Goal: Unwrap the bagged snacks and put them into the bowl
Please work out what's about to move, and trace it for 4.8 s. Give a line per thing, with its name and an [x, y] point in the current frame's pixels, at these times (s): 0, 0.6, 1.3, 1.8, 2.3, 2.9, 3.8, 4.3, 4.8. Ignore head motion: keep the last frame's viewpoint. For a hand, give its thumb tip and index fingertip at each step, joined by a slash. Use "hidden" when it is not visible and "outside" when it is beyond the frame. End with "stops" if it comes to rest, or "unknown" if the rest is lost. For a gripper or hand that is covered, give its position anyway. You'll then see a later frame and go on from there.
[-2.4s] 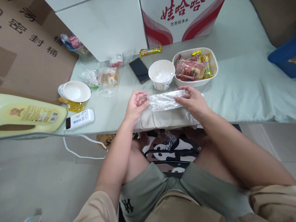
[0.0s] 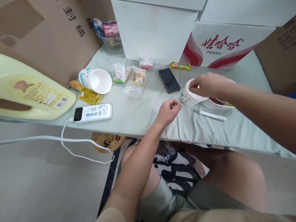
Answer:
yellow snack packet: [139, 78] [139, 78] [136, 77] [142, 93] [175, 113] [191, 114] [182, 130] [190, 110] [168, 101]
clear plastic wrap: [135, 86] [135, 86] [133, 84] [142, 95] [178, 119] [195, 117] [187, 129] [195, 111] [174, 102]
left hand: [181, 105]/[179, 109] [180, 106]/[179, 108] [192, 134]/[187, 133] [191, 167]/[188, 164] [167, 102]/[163, 106] [198, 116]/[186, 102] [190, 127]/[189, 115] [199, 117]/[184, 100] [181, 108]/[164, 93]
right hand: [190, 89]/[193, 89] [163, 84]/[165, 76] [141, 93]/[132, 81] [147, 103]/[140, 100] [183, 132]/[174, 125] [205, 124]/[199, 124] [195, 129]/[188, 115] [196, 122]/[195, 114] [214, 117]/[210, 116]

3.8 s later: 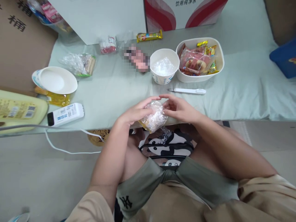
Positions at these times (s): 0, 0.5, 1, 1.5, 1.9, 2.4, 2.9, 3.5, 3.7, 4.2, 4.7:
yellow snack packet: [153, 116] [158, 92] [136, 87] [145, 85] [145, 89] [156, 98] [155, 101] [158, 101] [159, 102] [166, 106] [215, 68]
clear plastic wrap: [154, 115] [162, 93] [139, 87] [147, 85] [145, 90] [149, 97] [152, 102] [151, 108] [148, 111] [154, 118] [157, 107]
white utility knife: [188, 91] [188, 91] [183, 90] [163, 98] [176, 92] [185, 92] stops
left hand: [156, 112]/[159, 99] [159, 100]/[148, 83] [144, 94]/[126, 80] [155, 95]/[136, 77] [147, 94]/[136, 81] [140, 93]/[136, 93] [132, 101]/[132, 90] [147, 108]/[143, 93] [145, 110]/[145, 95] [153, 110]/[153, 99] [139, 91]/[136, 90]
right hand: [162, 113]/[157, 99] [160, 106]/[162, 96] [189, 95]/[185, 94] [169, 104]/[168, 111] [184, 95]/[181, 92] [170, 106]/[168, 105] [172, 116]/[164, 103] [164, 120]/[157, 121] [166, 113]/[161, 109] [167, 112]/[161, 96] [218, 66]/[230, 45]

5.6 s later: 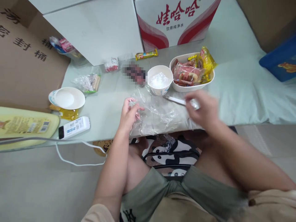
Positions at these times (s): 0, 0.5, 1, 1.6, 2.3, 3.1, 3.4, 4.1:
clear plastic wrap: [158, 112] [149, 119] [146, 117] [147, 117] [153, 119] [153, 115] [153, 115] [157, 121]
left hand: [140, 105]/[135, 102] [128, 107]/[121, 102] [128, 110]/[125, 109] [127, 104]/[125, 104] [141, 123]/[141, 112] [126, 106]/[122, 107] [129, 105]/[124, 101] unknown
right hand: [187, 100]/[180, 95] [169, 117]/[170, 104] [166, 128]/[154, 119] [164, 127]/[161, 125] [172, 117]/[171, 117] [178, 107]/[176, 96] [177, 114]/[179, 89] [162, 122]/[161, 117]

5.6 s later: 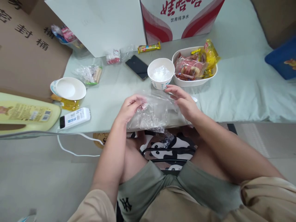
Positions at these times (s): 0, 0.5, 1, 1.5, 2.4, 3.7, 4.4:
clear plastic wrap: [154, 111] [151, 108] [156, 106] [156, 102] [165, 100] [162, 102] [163, 73]
left hand: [143, 102]/[143, 101] [146, 103]/[137, 93] [148, 102]/[148, 98] [142, 99]/[141, 96] [152, 102]/[146, 97] [160, 103]/[151, 98] [163, 78]/[165, 78]
right hand: [170, 101]/[164, 93] [163, 107]/[161, 96] [162, 99]/[164, 99] [169, 98]/[164, 94] [169, 102]/[174, 101] [166, 96]/[167, 96] [169, 94]/[169, 98]

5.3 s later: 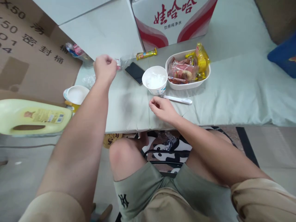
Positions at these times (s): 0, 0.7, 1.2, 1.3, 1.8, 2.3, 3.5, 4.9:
white utility knife: [177, 99] [177, 99] [177, 99] [177, 99] [177, 99] [171, 99] [165, 101] hidden
green-edged biscuit packet: [90, 81] [98, 80] [93, 65] [107, 69] [138, 103] [134, 101] [131, 99] [146, 103]
clear plastic wrap: [88, 81] [96, 80] [86, 71] [99, 72] [135, 103] [131, 102] [129, 100] [135, 105]
left hand: [118, 64]/[115, 65] [111, 93]/[103, 87] [102, 80]/[87, 75] [109, 85]/[96, 80] [136, 108]/[138, 103] [138, 107]/[128, 93] [132, 100]/[121, 93] [122, 105]/[120, 107]
right hand: [150, 105]/[151, 108] [141, 111]/[142, 114] [144, 112]/[144, 112] [146, 105]/[145, 104] [145, 109]/[149, 102] [172, 102]/[172, 97] [166, 105]/[165, 105] [161, 113]/[159, 115]

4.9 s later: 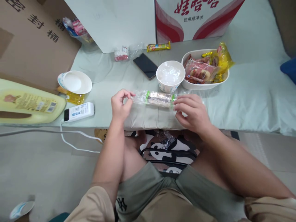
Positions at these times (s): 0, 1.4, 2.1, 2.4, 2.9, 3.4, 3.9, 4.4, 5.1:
green-edged biscuit packet: [160, 99] [162, 105] [215, 72] [221, 38] [214, 55] [211, 67] stops
clear plastic wrap: [153, 100] [148, 122] [152, 117] [152, 115] [151, 113] [151, 114] [147, 114] [141, 117] [148, 121]
left hand: [132, 99]/[130, 100] [156, 107]/[151, 107] [143, 98]/[142, 101] [142, 98]/[141, 100] [143, 97]/[142, 101] [144, 98]/[143, 101] [142, 98]/[141, 102] [137, 108]/[137, 96] [136, 105]/[134, 102]
right hand: [176, 112]/[172, 114] [167, 112]/[159, 100] [207, 78]/[210, 70] [220, 45]/[231, 33] [214, 59]/[225, 52] [210, 53]/[213, 52] [203, 57]/[202, 53] [160, 124]/[149, 109] [170, 131]/[160, 121]

